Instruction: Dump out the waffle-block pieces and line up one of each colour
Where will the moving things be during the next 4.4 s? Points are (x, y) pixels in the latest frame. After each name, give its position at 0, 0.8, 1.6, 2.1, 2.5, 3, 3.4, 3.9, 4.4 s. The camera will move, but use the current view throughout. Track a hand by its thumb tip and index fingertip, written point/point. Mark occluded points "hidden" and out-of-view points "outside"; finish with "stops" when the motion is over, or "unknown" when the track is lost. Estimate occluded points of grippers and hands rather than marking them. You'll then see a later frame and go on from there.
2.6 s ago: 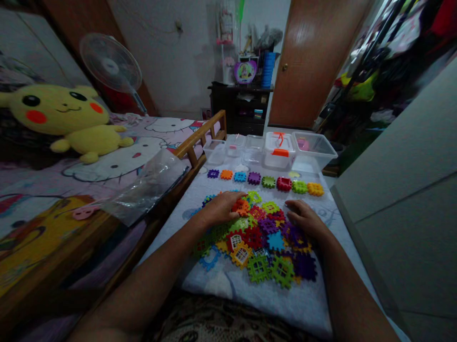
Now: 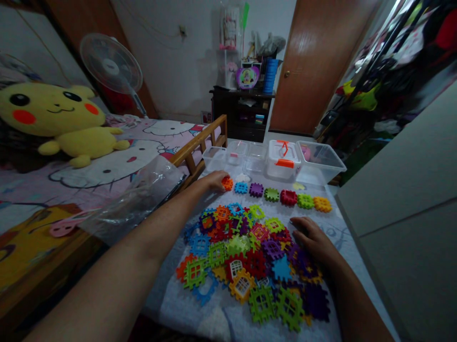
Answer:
lime green waffle block: (256, 213) (256, 213) (256, 213) (259, 214) (298, 217) (295, 219) stops
lime green waffle block: (274, 225) (274, 225) (274, 225) (274, 225) (274, 225) (274, 225) (285, 212) (296, 219) (295, 219)
left hand: (224, 191)/(228, 183) (212, 217)/(212, 206) (215, 201)/(213, 198) (212, 202)/(210, 200) stops
right hand: (294, 232)/(289, 222) (297, 230)/(291, 221) (265, 221)/(259, 205) (269, 213)/(262, 209) (305, 216)/(300, 210) (280, 234)/(272, 223) (291, 217)/(285, 212) (301, 218)/(299, 214) (296, 228)/(292, 213)

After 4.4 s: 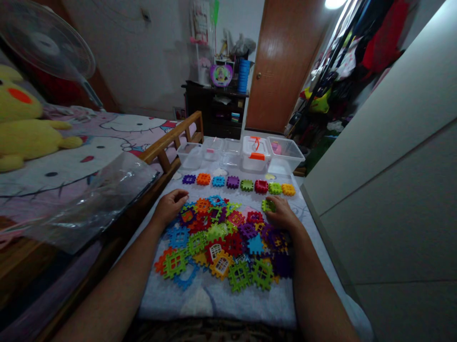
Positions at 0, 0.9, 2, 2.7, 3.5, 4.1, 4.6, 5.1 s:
lime green waffle block: (267, 207) (267, 207) (275, 187) stops
lime green waffle block: (267, 204) (267, 205) (275, 185) stops
red waffle block: (233, 244) (233, 244) (233, 244) (233, 244) (233, 244) (233, 244) (232, 243) (257, 212)
right hand: (268, 212)/(264, 200) (270, 212)/(267, 200) (277, 193)/(273, 181) (281, 196)/(279, 181) (248, 237)/(246, 220) (232, 253)/(229, 236) (235, 241)/(233, 239) (259, 205)/(260, 204)

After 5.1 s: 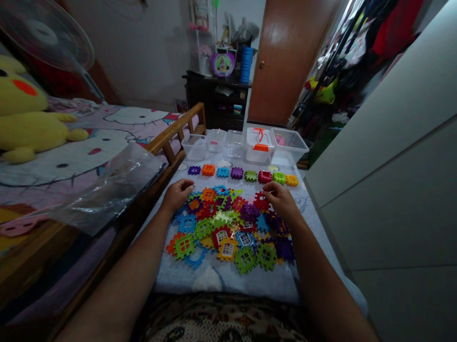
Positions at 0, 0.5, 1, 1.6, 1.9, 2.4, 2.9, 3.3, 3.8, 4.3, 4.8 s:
red waffle block: (261, 200) (261, 202) (261, 201) (263, 201) (262, 203) (263, 199) (269, 196) (263, 200) (262, 200) (262, 199) (273, 193)
right hand: (264, 193)/(264, 193) (259, 204)/(258, 199) (260, 211)/(257, 197) (263, 206)/(259, 193) (262, 211)/(257, 196) (263, 204)/(260, 190) (269, 200)/(268, 190) (262, 208)/(259, 195) (263, 206)/(259, 193) (262, 206)/(258, 194) (271, 193)/(272, 182)

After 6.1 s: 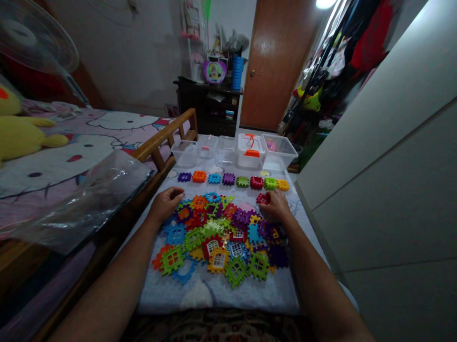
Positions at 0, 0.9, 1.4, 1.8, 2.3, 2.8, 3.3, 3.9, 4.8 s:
red waffle block: (263, 199) (257, 180) stops
purple waffle block: (241, 219) (241, 219) (241, 219) (240, 218) (260, 203) (262, 201) (260, 203) (262, 199) (272, 200)
right hand: (261, 204)/(266, 199) (259, 185)/(258, 176) (256, 198)/(253, 183) (242, 230)/(238, 209) (260, 209)/(262, 195) (265, 205)/(266, 194) (262, 210)/(261, 193) (259, 205)/(257, 188) (272, 204)/(272, 193)

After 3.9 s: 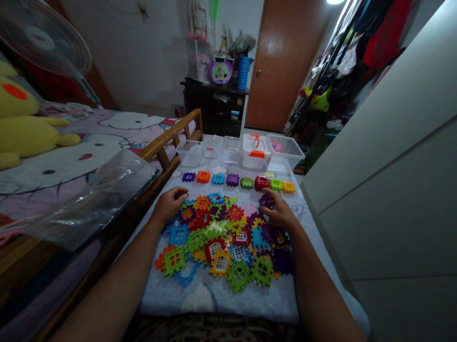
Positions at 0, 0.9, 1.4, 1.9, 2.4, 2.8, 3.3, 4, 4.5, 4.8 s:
purple waffle block: (266, 201) (277, 203) (275, 205) (274, 205) (276, 201) (244, 177) (233, 177) stops
right hand: (263, 208)/(261, 190) (277, 207)/(277, 195) (273, 212)/(274, 197) (275, 213)/(275, 202) (275, 208)/(276, 197) (243, 185)/(244, 173) (233, 183)/(236, 175) (233, 206)/(230, 194) (244, 212)/(241, 208) (249, 207)/(245, 202)

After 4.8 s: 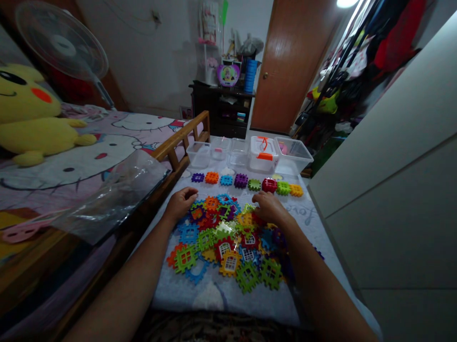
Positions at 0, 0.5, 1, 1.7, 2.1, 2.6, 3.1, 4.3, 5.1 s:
light blue waffle block: (224, 199) (224, 199) (224, 199) (249, 203) (245, 204) (247, 203) (236, 196) (244, 199) (242, 200)
right hand: (257, 209)/(252, 204) (241, 205)/(237, 199) (239, 207)/(240, 205) (248, 209)/(247, 205) (247, 208)/(247, 192) (246, 211)/(244, 199) (237, 205)/(231, 190) (245, 208)/(242, 193) (242, 208)/(243, 198)

